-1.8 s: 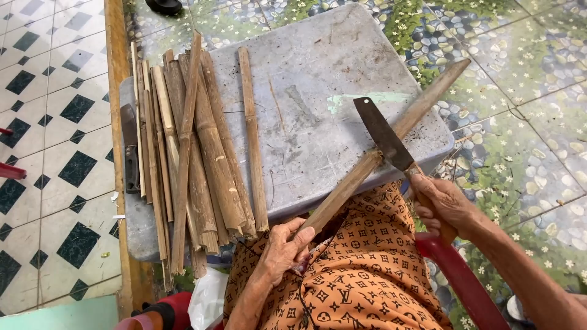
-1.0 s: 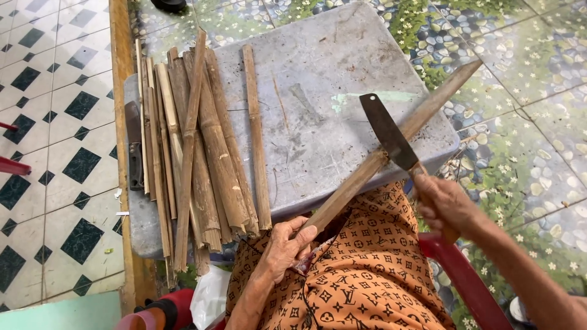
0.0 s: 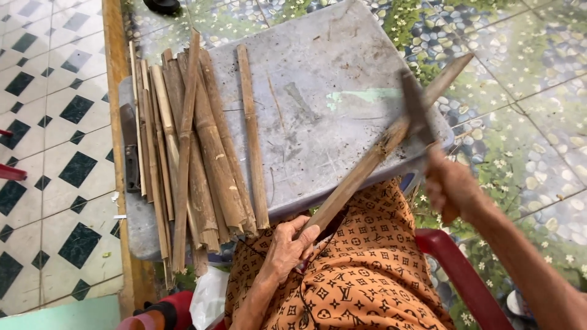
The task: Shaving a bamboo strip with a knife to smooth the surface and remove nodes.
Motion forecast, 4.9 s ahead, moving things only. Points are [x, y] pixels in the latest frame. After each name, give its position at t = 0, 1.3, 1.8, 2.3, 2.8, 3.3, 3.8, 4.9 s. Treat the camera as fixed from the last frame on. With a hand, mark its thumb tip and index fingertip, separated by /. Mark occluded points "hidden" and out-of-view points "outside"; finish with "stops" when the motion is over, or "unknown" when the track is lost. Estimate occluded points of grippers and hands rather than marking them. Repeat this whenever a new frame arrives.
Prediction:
wooden-handled knife with a hole in the blade: [426, 136] [403, 152] [407, 148] [455, 120] [401, 151] [419, 135] [409, 143] [416, 131]
left hand: [318, 227]/[324, 224] [325, 236]/[320, 219] [324, 236]/[312, 214] [321, 231]/[321, 219] [321, 230]/[315, 215] [317, 230]/[309, 212] [321, 231]/[320, 220] [315, 228]/[322, 224]
right hand: [436, 150]/[422, 177] [419, 179]/[415, 194] [419, 176]/[413, 191] [456, 151]/[443, 162] [416, 183]/[427, 188] [426, 167]/[427, 176] [424, 172]/[421, 180] [426, 164]/[418, 171]

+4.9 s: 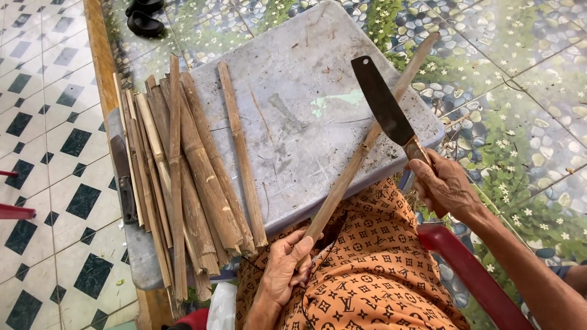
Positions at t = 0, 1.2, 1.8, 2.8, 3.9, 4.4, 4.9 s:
wooden-handled knife with a hole in the blade: [401, 131] [418, 124] [405, 129] [350, 112] stops
long bamboo strip with a rough node: [365, 147] [365, 146] [367, 149] [330, 108] [392, 133] [385, 151] [389, 161]
left hand: [311, 241]/[319, 234] [310, 239]/[316, 226] [315, 243]/[314, 232] [298, 241]/[292, 229] [311, 249]/[305, 234] [311, 255]/[323, 248] [310, 256]/[327, 256]
right hand: [415, 162]/[409, 170] [435, 153]/[433, 162] [419, 161]/[414, 166] [374, 133]/[367, 125] [419, 145]/[385, 149] [412, 156]/[389, 128] [415, 160]/[396, 147]

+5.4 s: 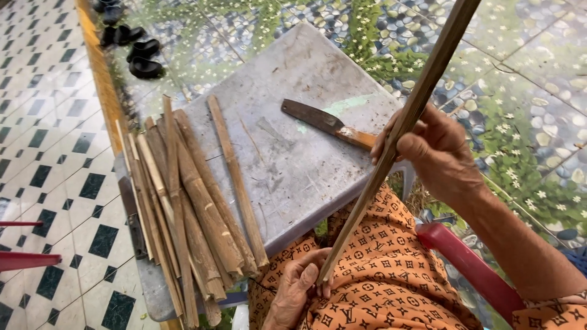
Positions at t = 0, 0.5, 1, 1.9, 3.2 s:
long bamboo strip with a rough node: [393, 147] [390, 138] [374, 140] [488, 26] [338, 112]
left hand: [319, 262]/[336, 249] [330, 267]/[304, 229] [321, 267]/[310, 234] [376, 190]/[384, 168] [337, 229]/[335, 210]
right hand: [402, 143]/[391, 131] [390, 133]/[393, 120] [379, 145]/[356, 129] [479, 128]/[500, 105] [372, 157]/[368, 127]

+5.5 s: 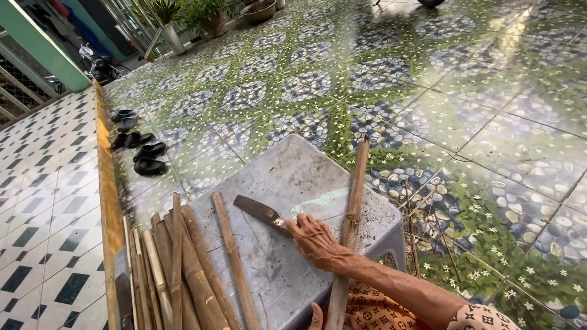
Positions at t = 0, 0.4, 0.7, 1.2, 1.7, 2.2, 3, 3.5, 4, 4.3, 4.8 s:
wooden-handled knife with a hole in the blade: [274, 219] [276, 220] [287, 217] [359, 243] [361, 232] [364, 235] [362, 231] [339, 228] [368, 254] [400, 215] [392, 214]
long bamboo strip with a rough node: hidden [352, 217] [351, 227] [350, 222] [352, 221] [356, 223] [358, 221] [329, 190] [321, 272] [320, 286] [344, 257]
right hand: [300, 237]/[289, 225] [294, 238]/[287, 224] [305, 229]/[297, 219] [398, 260]/[396, 252] [391, 254]/[399, 250] [396, 259]/[406, 251] [395, 256]/[406, 250] [357, 281]/[351, 256] [423, 292]/[408, 299] [422, 269]/[434, 286] unknown

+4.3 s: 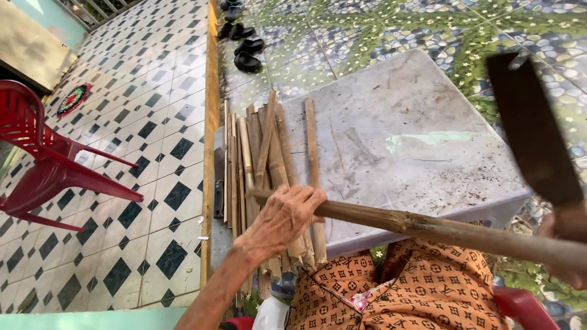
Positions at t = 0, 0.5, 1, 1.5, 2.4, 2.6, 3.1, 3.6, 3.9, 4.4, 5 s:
wooden-handled knife with a hole in the blade: [558, 183] [543, 180] [530, 177] [518, 174] [483, 192] [475, 199] [476, 204] [474, 194] [474, 194] [471, 192] [520, 174]
long bamboo strip with a rough node: [404, 223] [443, 206] [445, 206] [444, 205] [453, 198] [454, 199] [452, 200] [451, 196] [450, 194] [449, 196] [457, 197]
left hand: [326, 216]/[321, 202] [402, 267]/[387, 258] [405, 277]/[394, 255] [368, 283]/[365, 280] [379, 274]/[379, 279] [381, 270]/[379, 280] [380, 272]/[380, 279] [384, 268]/[385, 274] stops

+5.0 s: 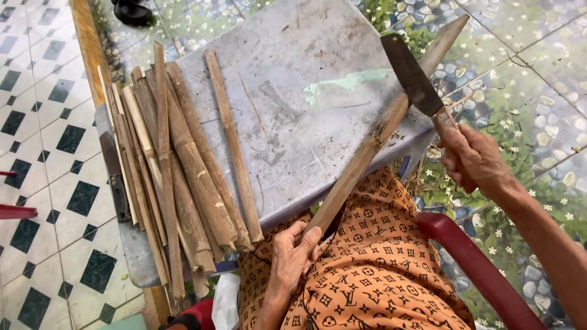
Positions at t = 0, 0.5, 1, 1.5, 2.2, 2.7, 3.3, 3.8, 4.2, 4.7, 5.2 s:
wooden-handled knife with a hole in the blade: [430, 104] [398, 135] [394, 135] [396, 138] [390, 134] [386, 135] [375, 148] [415, 102] [388, 133] [391, 127] [410, 101]
long bamboo strip with a rough node: [377, 139] [372, 141] [369, 140] [369, 140] [365, 136] [365, 134] [369, 129] [368, 132] [364, 132] [366, 129] [365, 135]
right hand: [447, 129]/[438, 147] [430, 155]/[426, 173] [427, 158]/[424, 177] [425, 157]/[422, 175] [416, 157]/[413, 174] [415, 162]/[410, 179] [405, 170]/[400, 184] [436, 137]/[425, 148] [417, 158]/[412, 171] [417, 156]/[417, 156] [427, 138]/[417, 153]

